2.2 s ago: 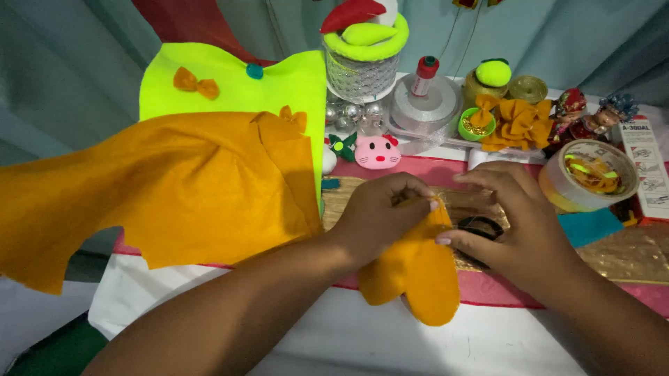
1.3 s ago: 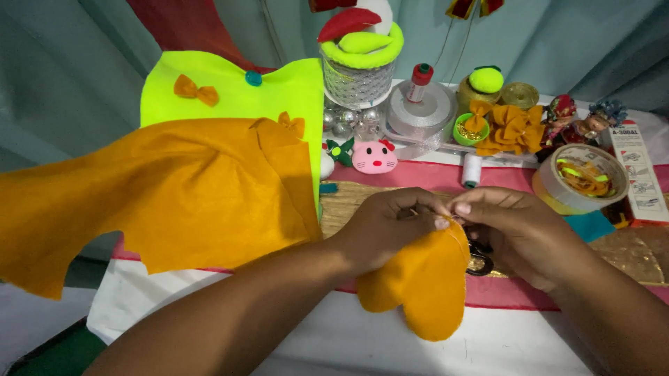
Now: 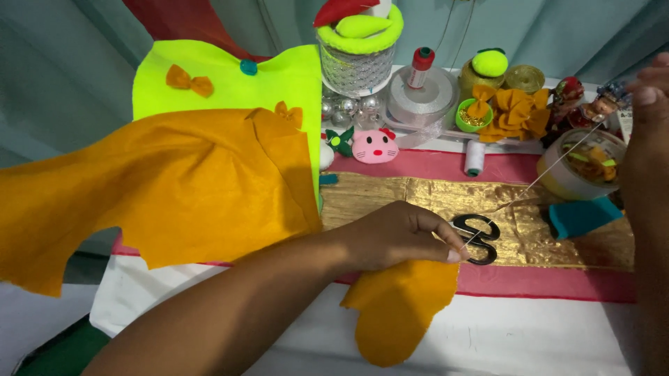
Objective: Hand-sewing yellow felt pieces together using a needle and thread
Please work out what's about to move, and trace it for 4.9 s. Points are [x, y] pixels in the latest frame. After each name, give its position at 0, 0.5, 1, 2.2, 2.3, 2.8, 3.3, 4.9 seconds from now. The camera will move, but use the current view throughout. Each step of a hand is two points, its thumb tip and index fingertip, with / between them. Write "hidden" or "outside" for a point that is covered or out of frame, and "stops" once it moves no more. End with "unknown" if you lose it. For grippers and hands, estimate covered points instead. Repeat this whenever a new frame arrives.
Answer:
heart-shaped yellow felt pieces: [402, 303] [402, 309] [405, 292] [408, 261] [407, 261] [406, 264] [409, 270] [410, 311]
left hand: [458, 254]/[465, 255] [460, 264]/[463, 256] [445, 235]/[443, 241] [435, 205]/[441, 204] [434, 206]/[441, 203] [434, 215]/[434, 218] [437, 219]/[445, 214] [464, 276]/[473, 261]

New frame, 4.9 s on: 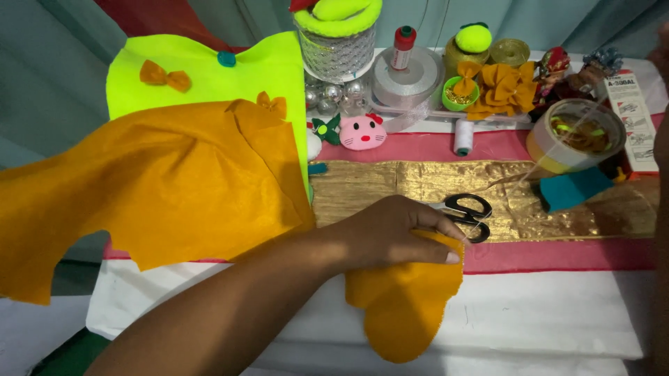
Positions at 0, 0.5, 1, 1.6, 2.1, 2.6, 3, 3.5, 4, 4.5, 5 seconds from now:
heart-shaped yellow felt pieces: [405, 294] [403, 296] [400, 300] [381, 274] [383, 276] [384, 271] [407, 248] [417, 170] [424, 171] [425, 167] [416, 210]
sewing needle with white thread: hidden hidden [580, 137] [441, 218] [445, 212] [448, 195] hidden hidden hidden hidden hidden
left hand: [456, 255]/[465, 240] [454, 263]/[463, 244] [452, 258]/[458, 256] [428, 232]/[436, 228] [429, 236]/[438, 233] [422, 221]/[428, 228] [425, 218]/[415, 215] [385, 136]/[381, 127] [398, 156]/[401, 143] [399, 148]/[399, 137] [409, 162]/[415, 181]

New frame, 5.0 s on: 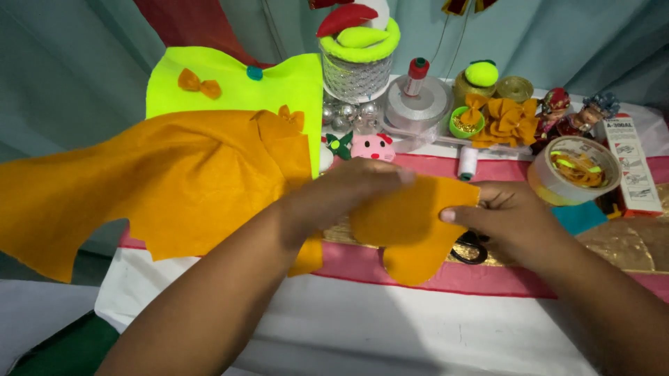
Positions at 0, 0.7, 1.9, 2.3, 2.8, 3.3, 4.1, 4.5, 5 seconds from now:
heart-shaped yellow felt pieces: [416, 222] [414, 236] [409, 239] [411, 241] [411, 244] [413, 252] [412, 262] [416, 270] [404, 275]
sewing needle with white thread: hidden [468, 193] [448, 205] [448, 206] [448, 207] [453, 208] [458, 208] [469, 204] [590, 117]
left hand: [413, 175]/[417, 194] [439, 205]/[430, 208] [431, 196]/[446, 193] [432, 198]/[448, 196] [432, 205]/[444, 196] [429, 211]/[435, 216] [443, 227]/[462, 206] [450, 233]/[453, 228] [445, 240]/[453, 232]
right hand: [443, 216]/[430, 205] [483, 191]/[481, 204] [454, 218]/[450, 220] [456, 216]/[449, 218] [455, 215]/[449, 221] [463, 204]/[462, 214] [464, 206]/[457, 209] [480, 183]/[474, 191] [618, 104]/[609, 102]

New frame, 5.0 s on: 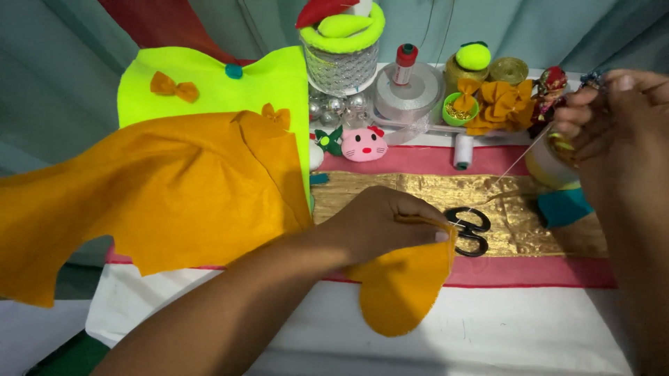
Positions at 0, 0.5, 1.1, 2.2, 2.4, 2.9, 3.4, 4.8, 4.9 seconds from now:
heart-shaped yellow felt pieces: [403, 276] [399, 273] [404, 248] [404, 272] [409, 282] [408, 277] [407, 291] [397, 252] [398, 249]
sewing needle with white thread: [591, 96] [586, 108] [452, 189] [453, 207] [451, 206] [453, 210] [470, 188] [442, 181] [445, 185]
left hand: [445, 237]/[452, 227] [438, 229]/[449, 226] [433, 202]/[440, 193] [442, 231]/[450, 227] [448, 239]/[457, 231] [440, 224]/[451, 215] [450, 255]/[461, 242] [409, 196]/[421, 191] [414, 191]/[417, 185]
right hand: [621, 80]/[611, 78] [608, 93]/[593, 88] [464, 188]/[448, 189] [460, 196]/[457, 204] [454, 192]/[448, 197] [462, 229]/[459, 238] [478, 169]/[481, 184] [460, 184]/[447, 176] [465, 187]/[456, 202]

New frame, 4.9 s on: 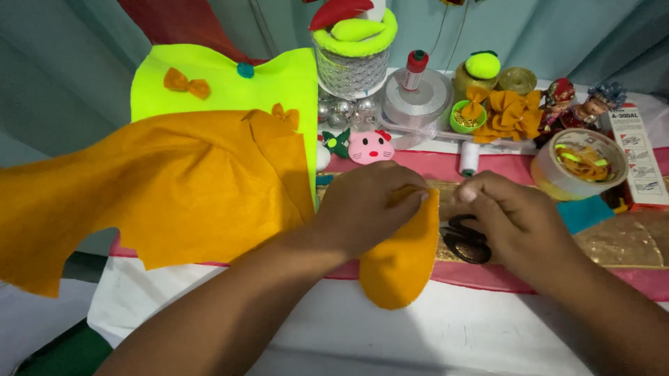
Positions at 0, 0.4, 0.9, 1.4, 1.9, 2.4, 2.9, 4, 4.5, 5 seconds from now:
heart-shaped yellow felt pieces: [402, 252] [402, 255] [401, 255] [401, 257] [401, 259] [400, 269] [400, 259] [404, 269] [406, 272] [405, 277]
sewing needle with white thread: [452, 190] [438, 205] [441, 204] [441, 205] [443, 209] [438, 214] [438, 202] [454, 218] [462, 210] [550, 146]
left hand: [421, 195]/[423, 189] [427, 198]/[435, 200] [427, 196]/[437, 198] [428, 199]/[437, 199] [428, 205]/[438, 205] [432, 215]/[438, 217] [427, 207]/[425, 200] [435, 225]/[443, 217] [439, 237]/[439, 226] [429, 234]/[451, 231]
right hand: [472, 193]/[462, 208] [454, 217]/[435, 218] [460, 219]/[440, 219] [460, 219]/[439, 218] [452, 219]/[439, 229] [443, 217]/[437, 238] [456, 230]/[455, 178] [483, 171]/[462, 165] [468, 191]/[460, 198] [564, 130]/[562, 138]

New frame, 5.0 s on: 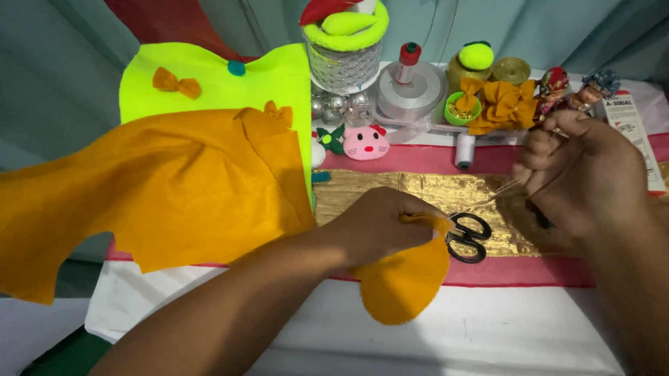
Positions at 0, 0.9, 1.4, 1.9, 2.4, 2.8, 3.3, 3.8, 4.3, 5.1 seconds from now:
heart-shaped yellow felt pieces: [405, 273] [399, 280] [405, 303] [404, 305] [402, 308] [403, 313] [403, 314] [402, 315] [395, 321] [404, 326]
sewing needle with white thread: [546, 136] [471, 188] [464, 191] [484, 248] [473, 204] [472, 165] [492, 139] [506, 130] [547, 124] [547, 123]
left hand: [427, 228]/[449, 224] [423, 237]/[453, 230] [445, 275]/[473, 259] [447, 270]/[472, 253] [443, 275]/[471, 261] [448, 288]/[473, 273] [446, 289]/[473, 273] [445, 292]/[474, 274] [439, 303]/[467, 297] [460, 292]/[466, 290]
right hand: [559, 120]/[557, 128] [487, 193]/[462, 192] [467, 182]/[464, 180] [503, 275]/[498, 281] [500, 173]/[482, 191] [488, 157]/[465, 165] [509, 131]/[493, 133] [525, 119]/[508, 121] [560, 102]/[560, 122] [561, 98]/[559, 125]

